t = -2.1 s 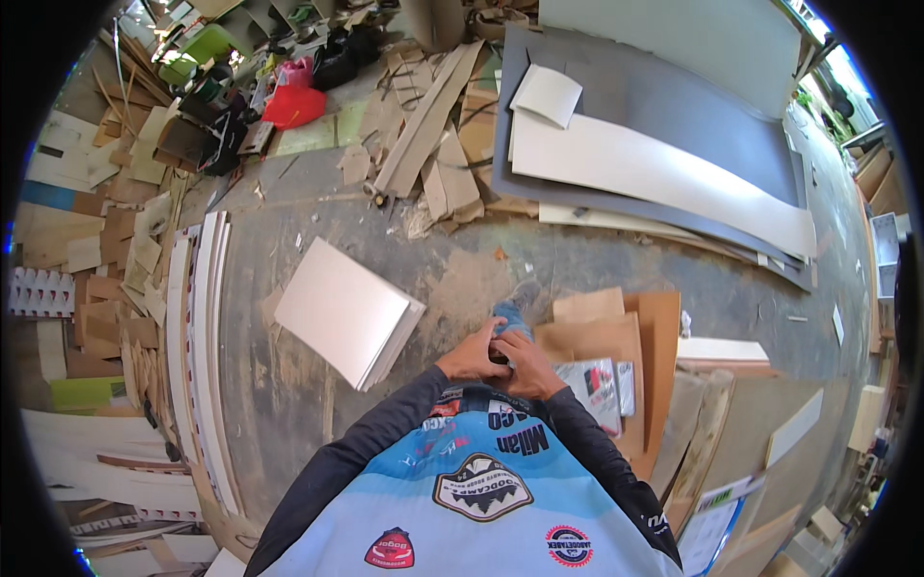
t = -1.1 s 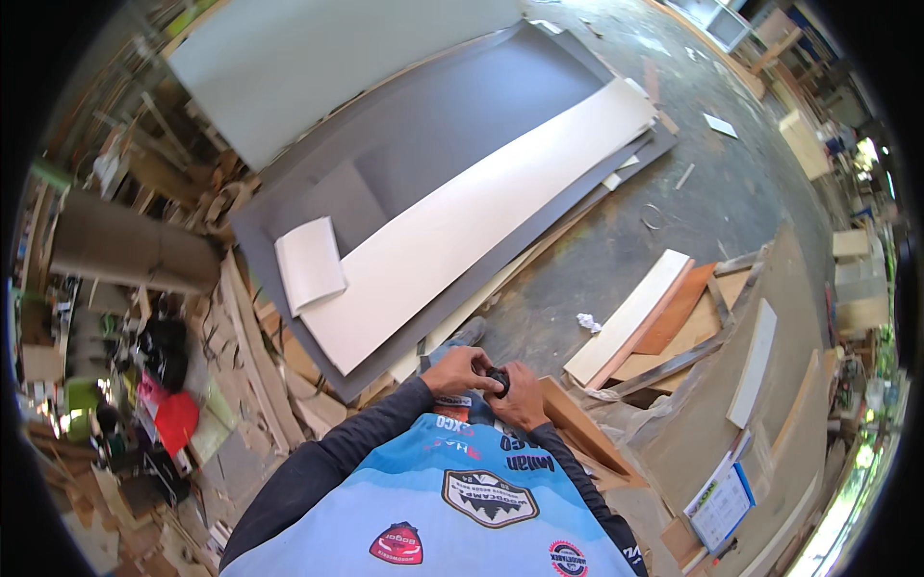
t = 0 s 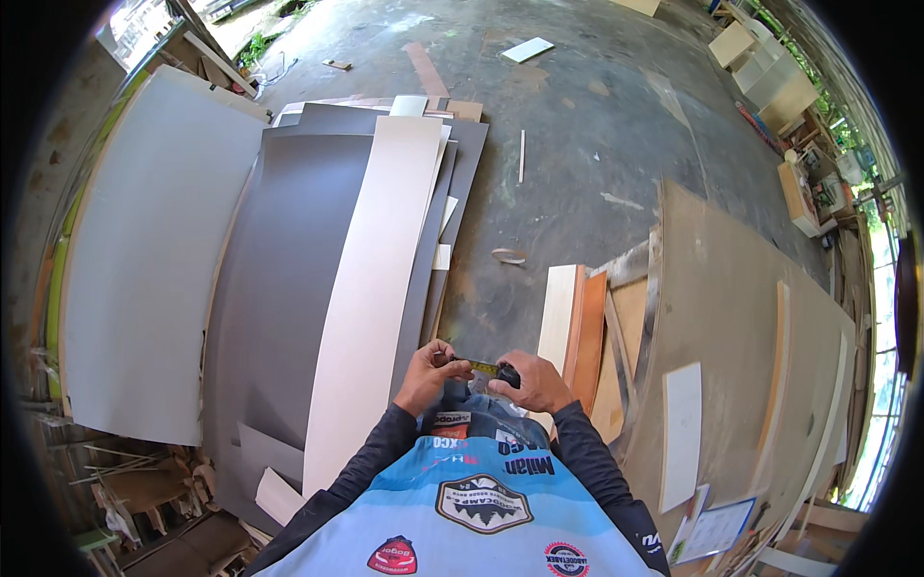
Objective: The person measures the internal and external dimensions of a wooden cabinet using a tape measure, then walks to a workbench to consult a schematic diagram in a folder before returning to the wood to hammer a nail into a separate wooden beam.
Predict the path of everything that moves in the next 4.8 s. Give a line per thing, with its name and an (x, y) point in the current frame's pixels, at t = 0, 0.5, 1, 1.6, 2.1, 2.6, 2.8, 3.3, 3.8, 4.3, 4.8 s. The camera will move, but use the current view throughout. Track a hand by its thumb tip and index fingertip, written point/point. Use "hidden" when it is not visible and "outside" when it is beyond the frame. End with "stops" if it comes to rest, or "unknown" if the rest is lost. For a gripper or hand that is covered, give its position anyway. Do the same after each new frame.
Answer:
black tape measure with yellow blade: (507, 375) (538, 229) (599, 132) (643, 67) (670, 47) (696, 41) (696, 33) (702, 27) (716, 25) (718, 21) (726, 18)
left hand: (463, 362)/(452, 357) (504, 216)/(494, 211) (577, 122)/(570, 118) (624, 55)/(620, 55) (641, 19)/(640, 18) (690, 30)/(690, 31) (694, 31)/(694, 33) (702, 23)/(701, 24) (710, 12)/(710, 13) (698, 0)/(698, 1) (716, 3)/(716, 4)
right hand: (493, 385)/(503, 367) (528, 227)/(534, 227) (591, 128)/(592, 133) (639, 63)/(637, 65) (664, 50)/(667, 54) (692, 37)/(694, 43) (696, 26)/(696, 31) (702, 22)/(703, 27) (715, 21)/(714, 26) (718, 17)/(717, 20) (724, 18)/(724, 21)

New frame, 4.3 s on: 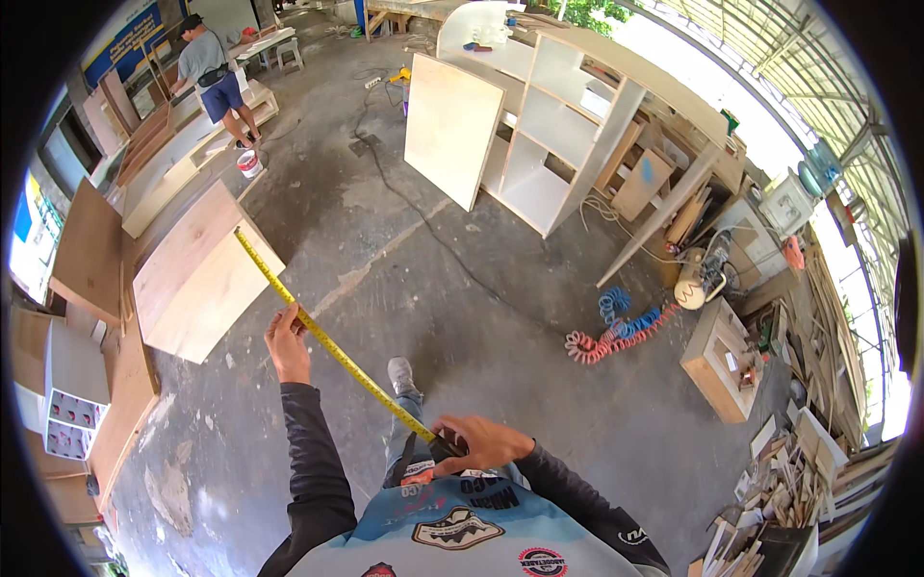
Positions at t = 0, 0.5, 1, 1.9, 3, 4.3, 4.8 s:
black tape measure with yellow blade: (446, 449) (430, 255) (467, 153) (474, 112) (470, 119) (473, 104) (509, 103)
left hand: (290, 306)/(291, 308) (344, 123)/(346, 127) (466, 110)/(467, 116) (530, 95)/(527, 98) (524, 103)/(538, 95) (521, 49)/(528, 56) (476, 34)/(480, 38)
right hand: (439, 470)/(436, 433) (424, 271)/(429, 259) (463, 143)/(467, 146) (478, 94)/(482, 102) (462, 112)/(476, 124) (462, 120)/(477, 127) (519, 135)/(527, 147)

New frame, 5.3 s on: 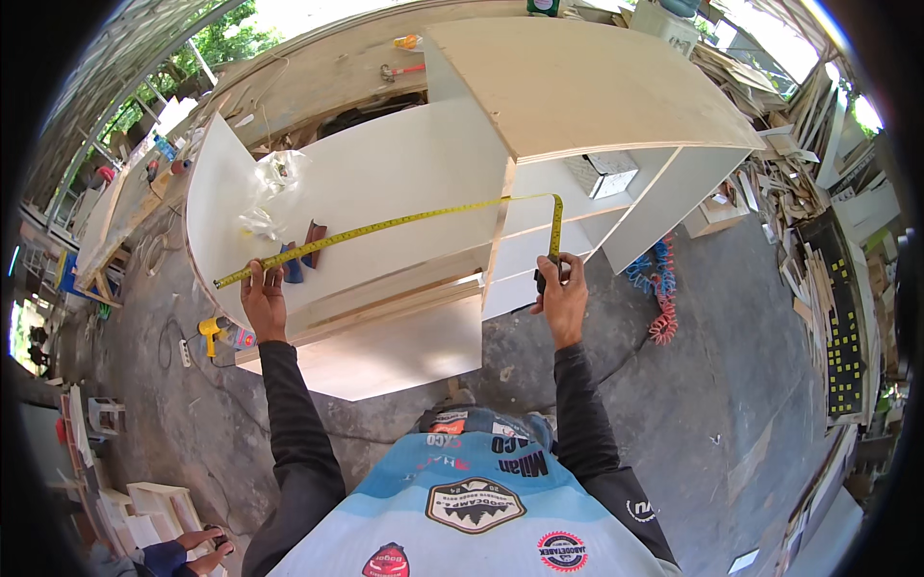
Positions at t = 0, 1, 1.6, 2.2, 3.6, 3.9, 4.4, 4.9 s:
black tape measure with yellow blade: (552, 274) (528, 288) (526, 290) (525, 293) (535, 326) (594, 363) (693, 280) (589, 258)
left hand: (253, 267)/(256, 261) (248, 275)/(250, 269) (247, 277)/(250, 270) (248, 278)/(251, 270) (256, 287)/(259, 279) (284, 274)/(278, 267) (414, 197)/(416, 193) (483, 198)/(481, 196)
right hand: (544, 259)/(554, 258) (517, 279)/(538, 276) (515, 280)/(538, 276) (512, 286)/(539, 276) (523, 320)/(540, 307) (589, 360)/(600, 337) (690, 276)/(709, 239) (568, 253)/(601, 231)

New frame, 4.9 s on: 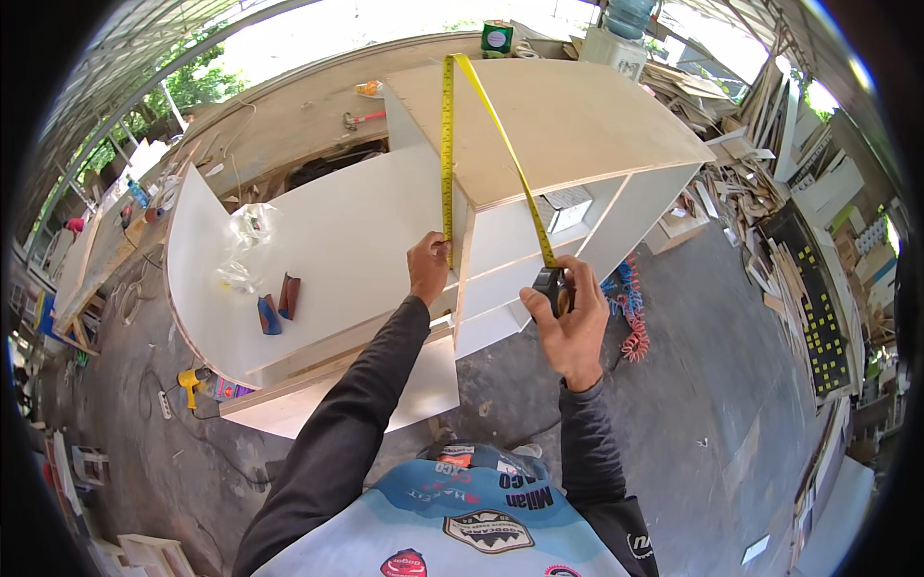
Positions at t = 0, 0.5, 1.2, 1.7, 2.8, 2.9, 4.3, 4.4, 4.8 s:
black tape measure with yellow blade: (552, 291) (549, 336) (548, 355) (548, 362) (621, 448) (622, 454) (646, 545) (651, 539) (711, 502)
left hand: (447, 243)/(446, 241) (444, 268)/(444, 262) (442, 269)/(444, 264) (444, 269)/(443, 264) (394, 335)/(399, 334) (393, 342)/(398, 341) (711, 396)/(706, 394) (725, 392)/(720, 392) (719, 390)/(715, 391)
right hand: (529, 290)/(558, 267) (527, 336)/(557, 311) (530, 356)/(559, 328) (530, 361)/(558, 336) (609, 450)/(621, 432) (609, 460)/(619, 444) (657, 535)/(644, 548) (665, 529)/(646, 546) (676, 490)/(665, 500)

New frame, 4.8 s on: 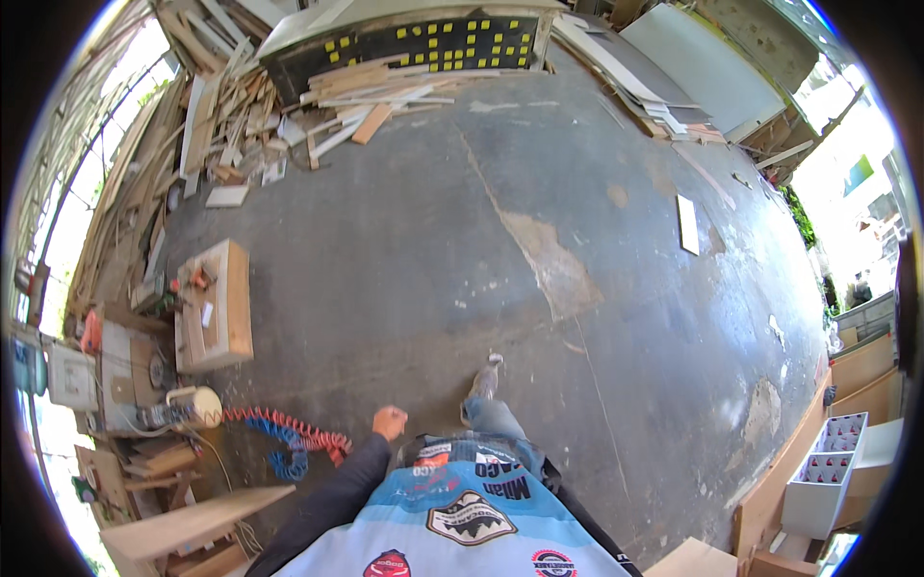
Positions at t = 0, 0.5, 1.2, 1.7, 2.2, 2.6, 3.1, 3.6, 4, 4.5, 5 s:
black tape measure with yellow blade: (566, 442) (559, 292) (586, 182) (596, 127) (607, 136) (617, 105) (625, 79) (615, 67) (591, 41) (566, 18) (558, 14)
left hand: (404, 415)/(403, 419) (418, 357)/(415, 362) (471, 137)/(470, 140) (490, 154)/(485, 158) (523, 87)/(520, 89) (551, 64)/(551, 65) (555, 76)/(555, 80) (565, 36)/(564, 40) (546, 41)/(544, 44) (542, 41)/(540, 45) (504, 2)/(504, 4)
right hand: (524, 477)/(534, 476) (552, 280)/(565, 294) (561, 256)/(568, 275) (592, 118)/(598, 133) (605, 127)/(610, 143) (603, 134)/(611, 148) (622, 72)/(626, 82) (611, 62)/(616, 70) (600, 54)/(607, 61) (562, 15)/(567, 21) (553, 12)/(559, 16)

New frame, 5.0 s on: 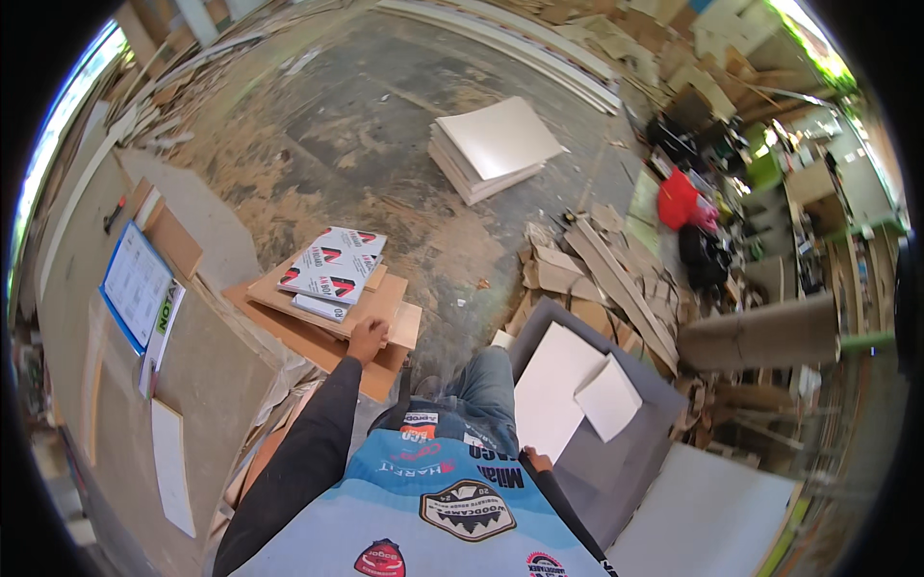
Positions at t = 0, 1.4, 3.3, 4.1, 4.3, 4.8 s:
black tape measure with yellow blade: (525, 459) (356, 111) (155, 117) (188, 91) (189, 85) (175, 84)
long white board with black scuff marks: (75, 199) (75, 199) (96, 181) (114, 165) (117, 153) (115, 137)
left hand: (384, 322)/(386, 326) (285, 150)/(291, 157) (149, 118)/(153, 121) (177, 98)/(184, 96) (180, 90)/(187, 88) (170, 85)/(175, 84)
right hand: (523, 443)/(527, 458) (342, 112)/(358, 115) (128, 138)/(135, 136) (147, 117)/(152, 120) (147, 107)/(154, 110) (146, 87)/(153, 90)

